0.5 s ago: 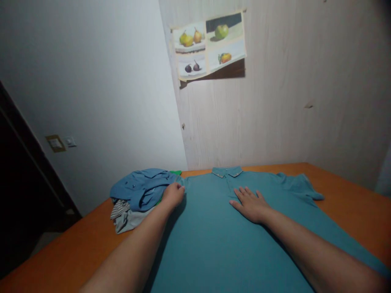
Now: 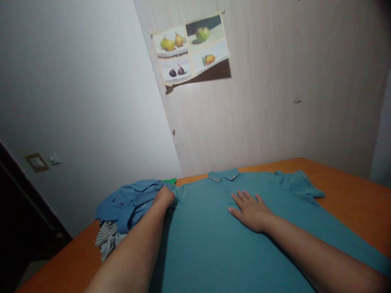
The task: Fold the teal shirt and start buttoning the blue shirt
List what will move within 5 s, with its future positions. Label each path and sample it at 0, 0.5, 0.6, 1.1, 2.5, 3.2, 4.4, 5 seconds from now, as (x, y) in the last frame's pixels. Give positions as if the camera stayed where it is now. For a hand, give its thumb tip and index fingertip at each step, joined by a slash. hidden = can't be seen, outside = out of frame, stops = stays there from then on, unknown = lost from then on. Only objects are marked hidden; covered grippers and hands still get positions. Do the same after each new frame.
teal polo shirt: (225, 233) (226, 232) (226, 233) (228, 232) (231, 230) (243, 233) stops
left hand: (174, 192)/(170, 190) (175, 189)/(172, 186) (174, 189)/(170, 188) (192, 188)/(187, 186) (201, 204)/(194, 196) unknown

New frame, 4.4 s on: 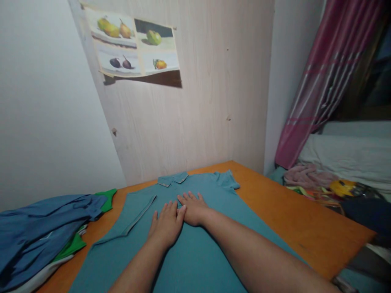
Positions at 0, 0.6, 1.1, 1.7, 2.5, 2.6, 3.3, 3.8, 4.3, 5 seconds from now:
teal polo shirt: (182, 236) (182, 236) (183, 227) (183, 227) (180, 229) (181, 230) (179, 228) (174, 229) (171, 232) (176, 231)
right hand: (178, 210)/(178, 197) (201, 203)/(201, 194) (230, 170)/(236, 174) (228, 172)/(228, 170) (220, 174)/(223, 178) (223, 179)/(225, 181) (201, 184)/(203, 181) (203, 172)/(201, 178) (213, 167)/(212, 170) (202, 178)/(203, 176)

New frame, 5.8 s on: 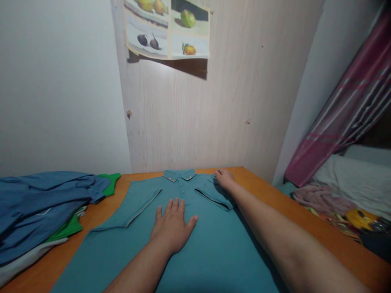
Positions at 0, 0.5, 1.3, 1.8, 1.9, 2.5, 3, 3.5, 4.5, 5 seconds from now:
right hand: (215, 173)/(213, 174) (201, 188)/(202, 189) (204, 189)/(207, 184) (210, 179)/(211, 179) (213, 176)/(214, 177) (214, 176)/(216, 176) (209, 181)/(208, 179) (203, 183)/(202, 179) (220, 186)/(225, 189) (218, 183)/(221, 183)

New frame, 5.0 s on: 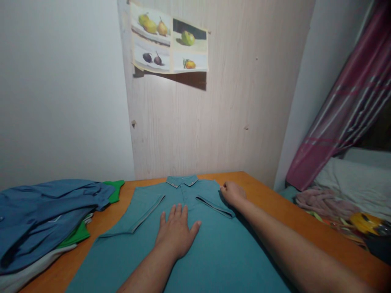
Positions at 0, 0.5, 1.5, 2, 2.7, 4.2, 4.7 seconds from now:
right hand: (220, 188)/(223, 189) (225, 174)/(225, 183) (211, 197)/(213, 193) (201, 208)/(203, 196) (227, 184)/(225, 189) unknown

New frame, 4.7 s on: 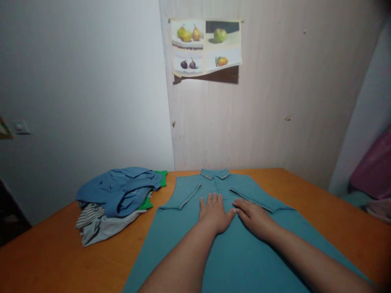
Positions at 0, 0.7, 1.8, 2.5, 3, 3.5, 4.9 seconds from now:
left hand: (236, 208)/(221, 196) (236, 208)/(222, 203) (177, 268)/(172, 236) (178, 273)/(171, 238) outside/(151, 284) outside outside
right hand: (237, 211)/(231, 206) (235, 209)/(230, 207) (237, 212)/(232, 206) (261, 257)/(255, 232) (336, 287)/(313, 262) outside outside

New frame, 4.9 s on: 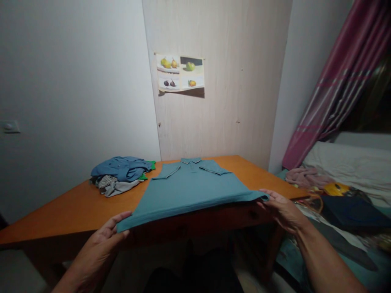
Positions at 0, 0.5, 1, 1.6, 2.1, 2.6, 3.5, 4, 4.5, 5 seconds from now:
teal polo shirt: (194, 185) (193, 184) (193, 184) (193, 194) (190, 192) (190, 192) stops
left hand: (133, 231)/(132, 212) (129, 219)/(129, 209) (132, 215)/(130, 209) (95, 230)/(106, 231) (114, 185)/(115, 183) unknown
right hand: (262, 203)/(260, 191) (256, 190)/(257, 190) (258, 186)/(258, 187) (283, 193)/(286, 195) (262, 165)/(263, 164) (235, 151)/(235, 151) (221, 160)/(223, 161) (218, 163)/(221, 163) stops

